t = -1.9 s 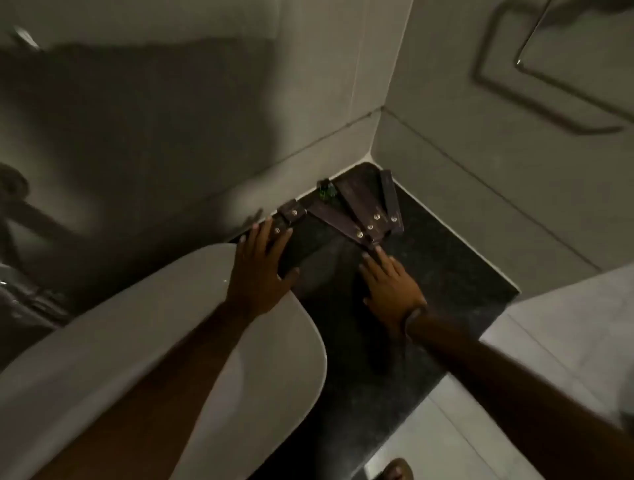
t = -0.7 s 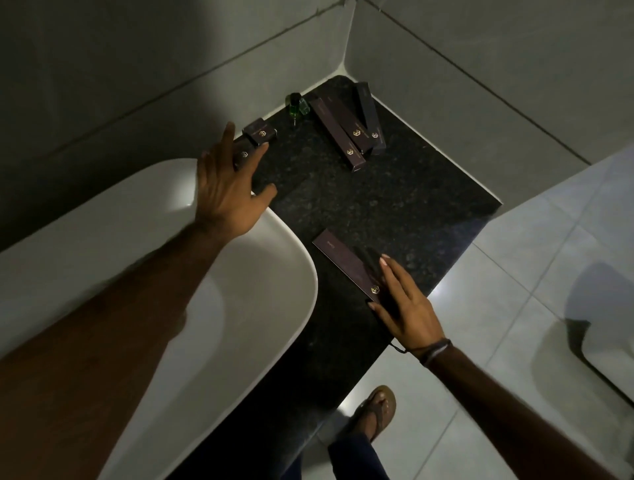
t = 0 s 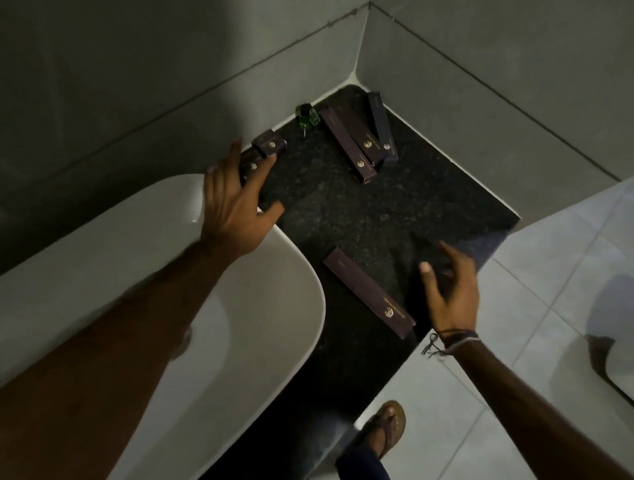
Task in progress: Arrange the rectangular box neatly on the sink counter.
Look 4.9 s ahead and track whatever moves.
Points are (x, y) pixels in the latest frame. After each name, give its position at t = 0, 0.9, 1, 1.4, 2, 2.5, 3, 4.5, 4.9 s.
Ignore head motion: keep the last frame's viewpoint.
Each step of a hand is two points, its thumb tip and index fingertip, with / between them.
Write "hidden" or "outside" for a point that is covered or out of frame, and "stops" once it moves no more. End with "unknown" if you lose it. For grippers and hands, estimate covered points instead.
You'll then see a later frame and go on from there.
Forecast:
wide long brown box: (360, 134) (357, 130) (359, 131) (424, 178) (391, 264) stops
narrow long brown box: (348, 144) (348, 144) (348, 144) (348, 144) (348, 144) (348, 144) (348, 144) (420, 233) (419, 224)
left hand: (275, 201)/(268, 157) (276, 200)/(271, 161) (273, 200)/(269, 161) (271, 200)/(269, 163) (271, 198)/(270, 161) (268, 199)/(270, 163) (267, 200)/(271, 166) (266, 199)/(269, 176) (267, 201)/(268, 181)
right hand: (426, 264)/(440, 244) (372, 164)/(387, 139) (374, 166)/(388, 142) (433, 221)/(447, 209) (424, 308)/(431, 283) (422, 304)/(429, 282) (377, 194)/(392, 177) (457, 255)/(468, 244) (391, 156)/(406, 148)

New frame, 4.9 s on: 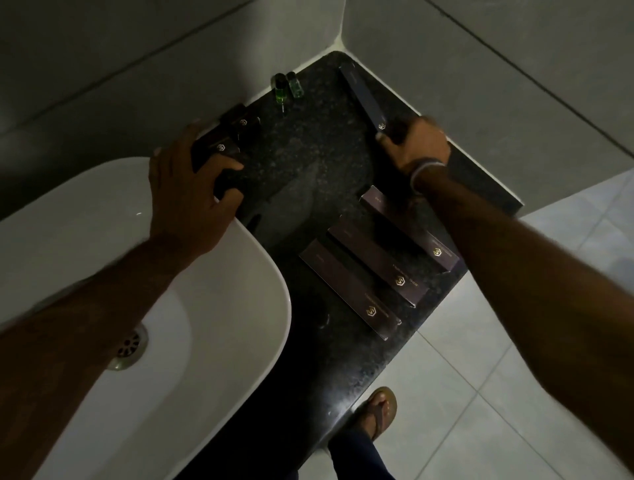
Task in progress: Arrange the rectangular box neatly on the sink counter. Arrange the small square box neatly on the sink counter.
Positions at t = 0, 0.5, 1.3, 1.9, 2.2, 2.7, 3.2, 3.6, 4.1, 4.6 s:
narrow long dark blue box: (367, 102) (407, 161) (426, 198) (420, 196) stops
small square brown box: (219, 145) (219, 145) (219, 145) (217, 145) (250, 179) (290, 225) stops
small square brown box: (242, 122) (242, 122) (242, 122) (242, 122) (242, 122) (242, 122) (242, 122) (236, 122) (315, 183) (317, 198)
right hand: (378, 134)/(396, 125) (430, 195)/(439, 185) (457, 226)/(475, 221) (210, 160)/(199, 137) (252, 184)/(255, 169) (294, 229)/(272, 203) (266, 145)/(266, 120) (227, 118)/(249, 100) (313, 189)/(336, 173) (309, 208)/(338, 187)

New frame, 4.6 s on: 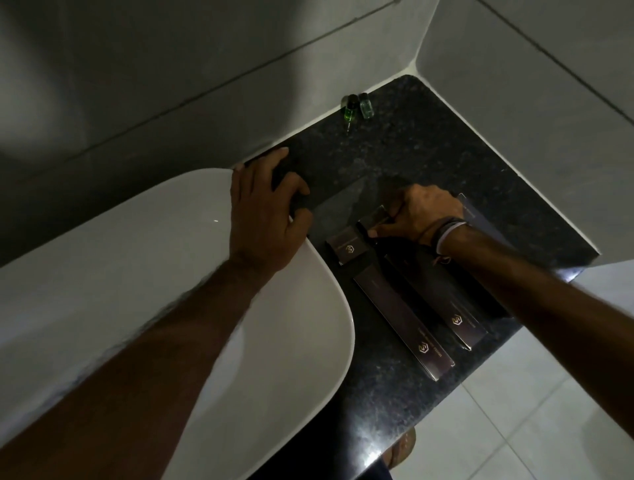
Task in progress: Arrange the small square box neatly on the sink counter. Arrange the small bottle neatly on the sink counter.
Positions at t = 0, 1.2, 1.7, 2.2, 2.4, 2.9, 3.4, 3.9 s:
small bright green bottle: hidden (353, 106) (419, 196) (416, 206) stops
small pale green bottle: (366, 107) (366, 107) (366, 107) (366, 107) (366, 99) (395, 126) (445, 176) (450, 176)
right hand: (369, 232)/(398, 214) (340, 123)/(361, 105) (411, 205)/(420, 190) (388, 152)/(415, 154) (350, 106)/(379, 105) (383, 134)/(408, 110) (435, 185)/(462, 170) (440, 188)/(472, 168)

